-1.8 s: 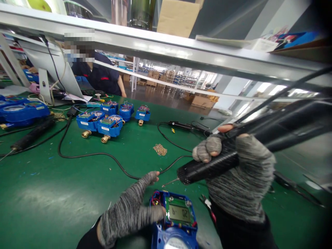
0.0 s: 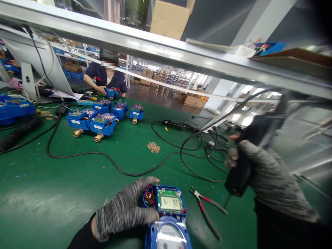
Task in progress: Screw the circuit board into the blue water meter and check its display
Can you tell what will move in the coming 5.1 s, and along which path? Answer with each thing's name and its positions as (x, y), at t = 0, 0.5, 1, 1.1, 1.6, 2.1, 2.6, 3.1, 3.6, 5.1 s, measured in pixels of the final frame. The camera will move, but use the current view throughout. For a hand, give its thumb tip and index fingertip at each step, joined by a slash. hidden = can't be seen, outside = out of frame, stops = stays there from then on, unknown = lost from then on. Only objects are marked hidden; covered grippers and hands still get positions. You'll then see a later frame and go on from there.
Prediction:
blue water meter: (168, 220) (177, 236) outside outside outside outside outside (185, 248) (185, 247) outside
black electric screwdriver: (243, 192) (251, 205) (263, 217) stops
left hand: (159, 221)/(157, 184) (144, 201)/(142, 188) (151, 203)/(147, 192) (154, 203)/(150, 195) (152, 191)/(149, 187) (151, 195)/(156, 187) (158, 205)/(163, 197) (137, 217)/(147, 204) (148, 203)/(155, 196) (141, 210)/(153, 202)

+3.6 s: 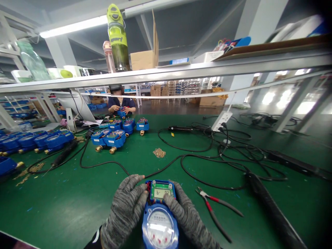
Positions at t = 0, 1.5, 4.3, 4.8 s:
blue water meter: (160, 214) (159, 215) (100, 189) (55, 178)
left hand: (142, 192)/(147, 186) (137, 198)/(145, 190) (103, 203)/(88, 192) (51, 185)/(38, 177)
right hand: (167, 193)/(167, 180) (166, 192)/(166, 182) (166, 199)/(167, 187) (162, 204)/(164, 191)

